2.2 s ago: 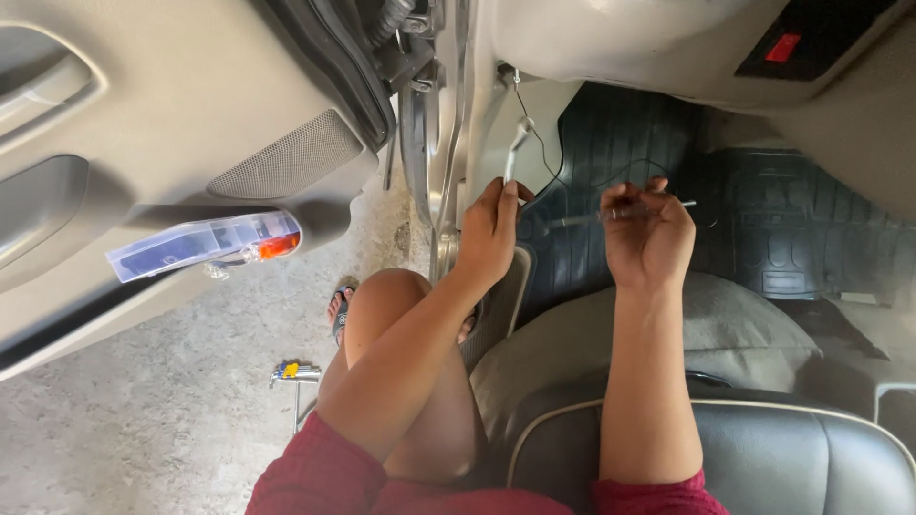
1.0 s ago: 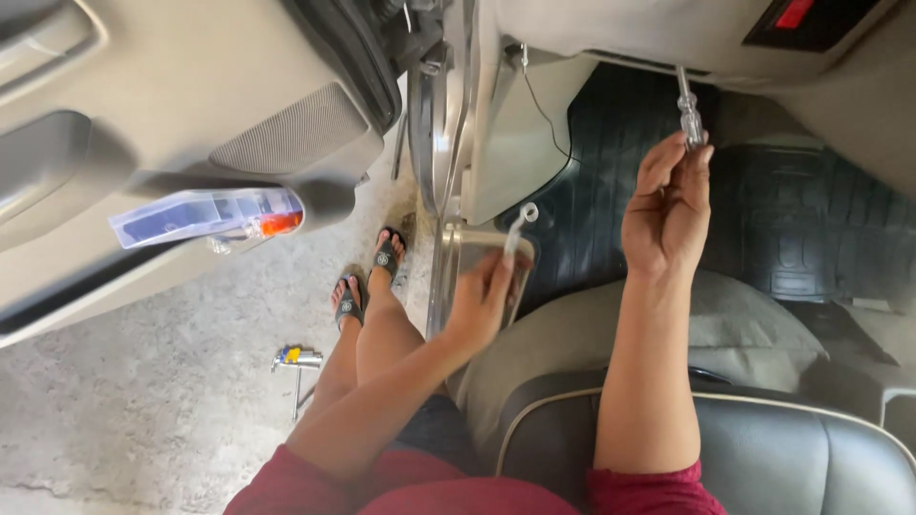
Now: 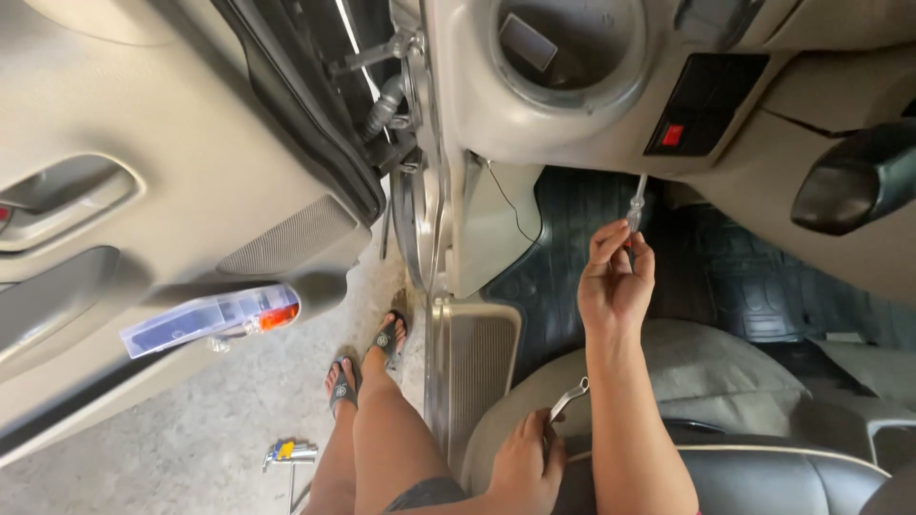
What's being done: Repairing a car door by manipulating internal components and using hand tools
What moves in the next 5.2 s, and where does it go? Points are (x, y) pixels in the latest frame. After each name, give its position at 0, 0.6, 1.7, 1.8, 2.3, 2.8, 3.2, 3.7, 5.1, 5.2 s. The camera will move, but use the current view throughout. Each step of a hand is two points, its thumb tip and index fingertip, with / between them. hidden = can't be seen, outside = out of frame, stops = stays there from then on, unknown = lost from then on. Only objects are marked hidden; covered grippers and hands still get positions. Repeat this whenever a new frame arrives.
silver offset ring wrench: (555, 411) (558, 410) (480, 408) (442, 390) (352, 349) (352, 327) (327, 332) (312, 359) (329, 319) (333, 320)
clear circuit test light with black wire: (635, 210) (640, 230) (563, 335) (540, 361) (545, 362) (491, 300) (421, 172) (435, 188) (412, 201) (414, 202)
left hand: (558, 440)/(557, 418) (559, 437)/(562, 413) (475, 423)/(485, 423) (437, 408)/(447, 409) (343, 371)/(365, 371) (352, 350)/(366, 344) (329, 353)/(345, 343) (312, 383)/(332, 372) (329, 341)/(349, 334) (332, 340)/(352, 334)
right hand: (636, 238)/(628, 234) (653, 231)/(632, 238) (573, 360)/(579, 355) (554, 382)/(556, 372) (552, 377)/(555, 367) (503, 291)/(504, 311) (434, 190)/(434, 189) (444, 208)/(443, 202) (419, 210)/(414, 193) (420, 213)/(411, 196)

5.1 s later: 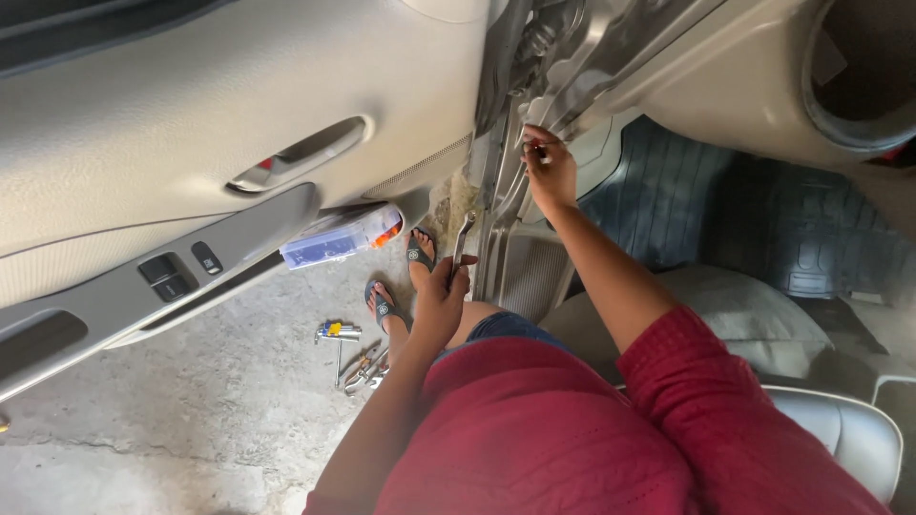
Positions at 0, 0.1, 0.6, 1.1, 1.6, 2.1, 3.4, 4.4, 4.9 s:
right hand: (534, 146)/(532, 127) (534, 148)/(529, 130) (531, 152)/(521, 136) (538, 152)/(526, 136) (540, 158)/(528, 140) (541, 175)/(534, 145) (529, 172)/(537, 134) (541, 159)/(538, 153) (536, 156)/(534, 150)

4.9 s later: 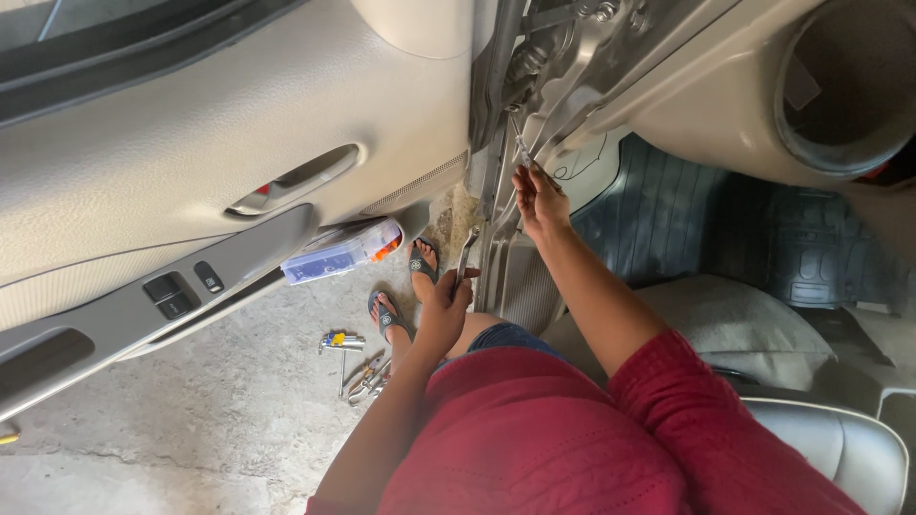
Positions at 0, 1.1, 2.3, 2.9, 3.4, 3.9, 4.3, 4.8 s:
silver offset ring wrench: (462, 263) (461, 264) (464, 267) (451, 285) (449, 286) (456, 279) (459, 277) (452, 283)
clear circuit test light with black wire: (524, 152) (527, 149) (536, 128) (538, 134) (536, 126) (541, 132) (597, 113) (587, 117)
left hand: (465, 282)/(478, 278) (462, 281)/(475, 276) (465, 288)/(477, 281) (453, 306)/(467, 296) (451, 308)/(466, 298) (456, 301)/(471, 293) (458, 298)/(474, 291) (453, 304)/(470, 295)
right hand: (533, 168)/(531, 162) (534, 165)/(532, 161) (540, 142)/(537, 145) (539, 154)/(538, 152) (539, 148)/(542, 147) (546, 145)/(543, 147) (602, 140)/(586, 140) (589, 140)/(581, 146)

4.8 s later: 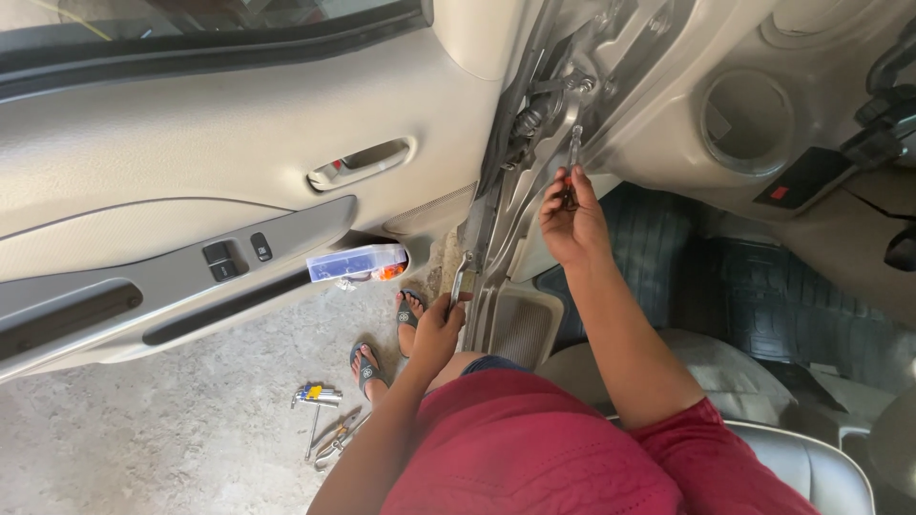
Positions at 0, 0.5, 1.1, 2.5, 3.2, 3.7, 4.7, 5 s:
silver offset ring wrench: (457, 286) (455, 288) (458, 285) (461, 287) (457, 294) (466, 298) (475, 297) (477, 295)
clear circuit test light with black wire: (574, 150) (565, 148) (567, 133) (555, 142) (528, 164) (529, 153) (512, 141) (511, 146)
left hand: (457, 304)/(471, 299) (455, 307)/(468, 302) (457, 302)/(470, 297) (460, 304)/(472, 299) (459, 312)/(470, 306) (468, 313)/(477, 309) (478, 310)/(482, 314) (476, 309)/(483, 309)
right hand: (576, 167)/(569, 173) (566, 162)/(558, 167) (566, 150)/(559, 161) (558, 160)/(565, 150) (534, 187)/(536, 178) (533, 178)/(536, 166) (509, 156)/(515, 145) (514, 156)/(518, 140)

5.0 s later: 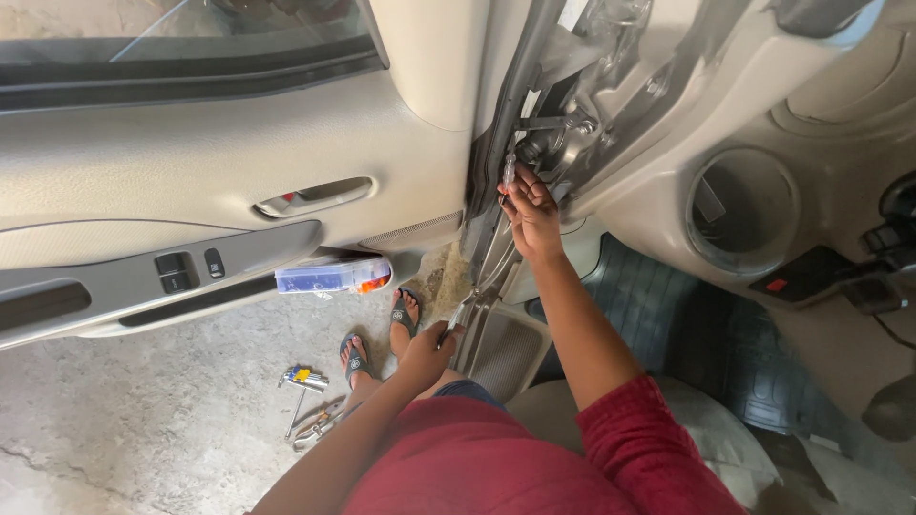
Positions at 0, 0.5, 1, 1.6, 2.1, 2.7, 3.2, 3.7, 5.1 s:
silver offset ring wrench: (454, 319) (439, 327) (399, 340) (395, 354) (403, 344) (425, 327) (421, 326) (417, 336) (237, 406)
clear circuit test light with black wire: (508, 170) (505, 211) (511, 315) (549, 280) (591, 251) (591, 221) (586, 222) (499, 304) (204, 431)
left hand: (450, 335)/(458, 334) (439, 346)/(443, 351) (405, 357)/(410, 349) (399, 375)/(410, 368) (404, 369)/(417, 361) (425, 348)/(432, 348) (423, 344)/(431, 343) (430, 348)/(427, 341) (250, 407)/(265, 400)
right hand: (510, 182)/(517, 165) (499, 231)/(509, 215) (505, 316)/(502, 309) (535, 294)/(532, 284) (581, 244)/(580, 238) (587, 209)/(580, 217) (575, 216)/(578, 222) (485, 311)/(486, 317) (165, 458)/(165, 446)

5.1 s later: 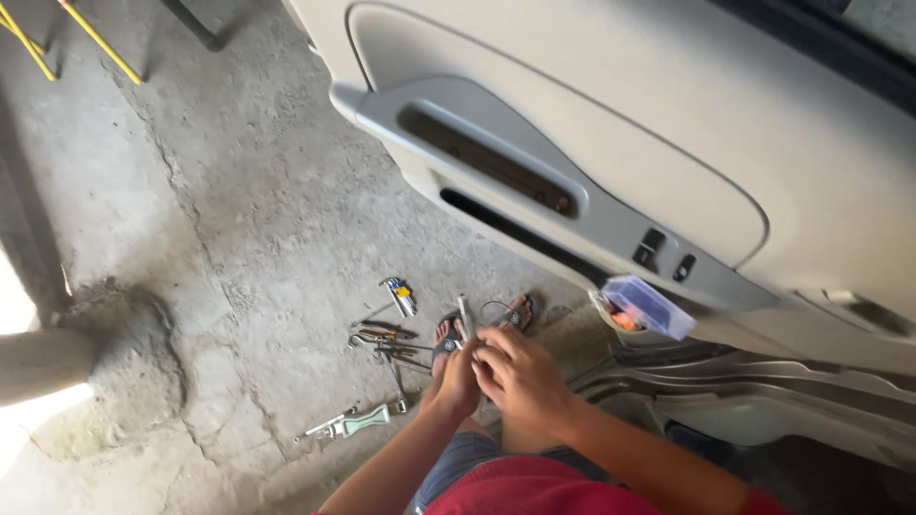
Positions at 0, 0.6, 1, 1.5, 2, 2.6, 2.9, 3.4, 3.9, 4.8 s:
silver offset ring wrench: (468, 329) (371, 296) (392, 284) (328, 261) (305, 198) (290, 105) (242, 75) (227, 70) (240, 62) (187, 65)
clear circuit test light with black wire: (467, 340) (384, 291) (393, 288) (341, 275) (324, 214) (305, 127) (251, 100) (231, 98) (240, 90) (183, 92)
left hand: (482, 341)/(489, 343) (389, 291)/(391, 289) (409, 284)/(412, 279) (346, 261)/(348, 261) (325, 195)/(324, 196) (307, 111)/(310, 110) (260, 80)/(264, 81) (239, 78)/(250, 80) (253, 74)/(256, 80) (191, 88)/(208, 89)
right hand: (475, 358)/(478, 347) (450, 178)/(464, 144) (443, 170)/(459, 144) (441, 181)/(456, 157) (447, 168)/(457, 141) (423, 145)/(460, 140) (418, 149)/(460, 156) (417, 159)/(458, 160) (420, 153)/(458, 157) (414, 153)/(465, 149)

